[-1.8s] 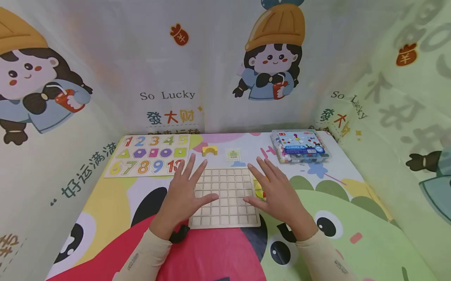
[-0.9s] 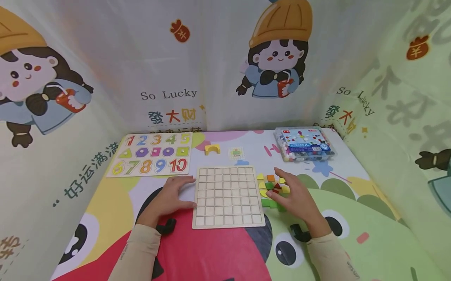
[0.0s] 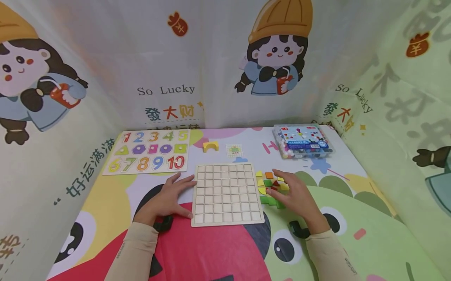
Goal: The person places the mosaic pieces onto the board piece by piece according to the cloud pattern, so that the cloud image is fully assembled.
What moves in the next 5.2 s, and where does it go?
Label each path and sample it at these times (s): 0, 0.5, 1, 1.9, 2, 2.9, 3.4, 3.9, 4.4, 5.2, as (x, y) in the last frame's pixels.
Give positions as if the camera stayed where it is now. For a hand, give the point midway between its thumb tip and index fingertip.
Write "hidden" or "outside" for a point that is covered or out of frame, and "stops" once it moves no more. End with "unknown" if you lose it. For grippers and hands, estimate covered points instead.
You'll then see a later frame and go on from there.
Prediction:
orange square mosaic tile: (269, 175) (269, 175) (269, 175) (250, 171) (244, 173) (225, 174) stops
right hand: (271, 183) (277, 181) (270, 176) (249, 176) (243, 177) (224, 176) (223, 176) (227, 174) (258, 175) (282, 179)

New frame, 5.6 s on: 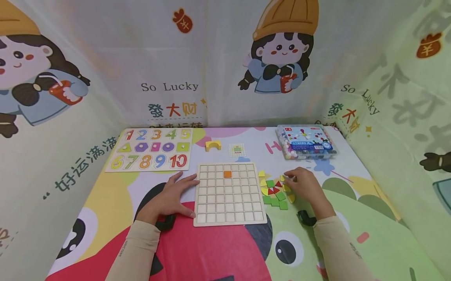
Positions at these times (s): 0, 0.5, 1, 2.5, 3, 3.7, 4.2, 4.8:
yellow quarter-circle mosaic tile: (283, 178) (282, 177) (280, 178) (235, 174) stops
right hand: (285, 180) (282, 182) (281, 180) (232, 178) (232, 177) (234, 177) (253, 178) (282, 186)

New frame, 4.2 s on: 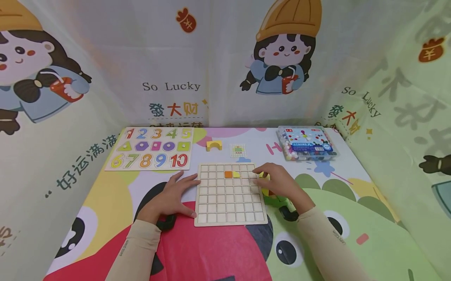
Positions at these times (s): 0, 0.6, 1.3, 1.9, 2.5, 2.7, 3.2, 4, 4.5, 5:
yellow quarter-circle mosaic tile: (287, 189) (287, 189) (286, 188) (286, 187) (282, 184) (276, 183) (259, 181) (245, 181) stops
right hand: (254, 179) (283, 186) (287, 191) (287, 190) (281, 186) (275, 186) (256, 183) (243, 185) stops

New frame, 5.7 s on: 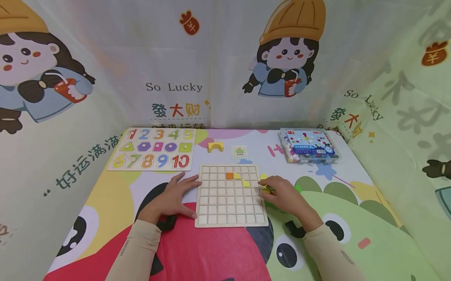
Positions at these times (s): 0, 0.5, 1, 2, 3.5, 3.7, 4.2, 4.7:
yellow quarter-circle mosaic tile: hidden hidden (292, 201) (291, 202) (260, 191) (253, 191) (248, 191) (247, 191)
right hand: (259, 191) (280, 193) (292, 201) (290, 206) (257, 194) (251, 194) (246, 195) (246, 194)

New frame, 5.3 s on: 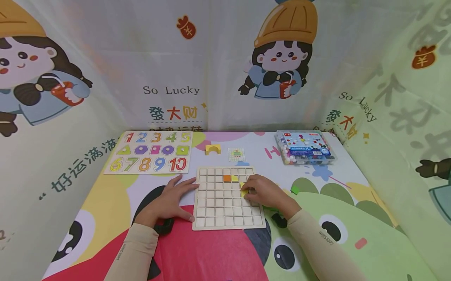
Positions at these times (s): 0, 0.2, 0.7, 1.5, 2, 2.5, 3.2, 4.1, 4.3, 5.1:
yellow quarter-circle mosaic tile: (261, 178) (261, 178) (261, 178) (261, 178) (261, 178) (261, 178) (237, 176) (218, 180) stops
right hand: (243, 196) (243, 196) (257, 192) (267, 186) (262, 182) (260, 181) (236, 181) (217, 182) stops

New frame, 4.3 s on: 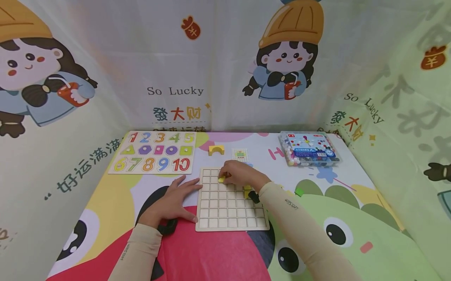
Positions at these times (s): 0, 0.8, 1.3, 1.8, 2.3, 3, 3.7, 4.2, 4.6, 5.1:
yellow quarter-circle mosaic tile: (266, 188) (266, 188) (266, 188) (266, 188) (266, 188) (267, 190) (269, 189) (259, 187) (244, 183) (225, 183)
right hand: (220, 182) (221, 183) (229, 176) (254, 178) (267, 189) (266, 193) (268, 193) (259, 189) (244, 186) (225, 187)

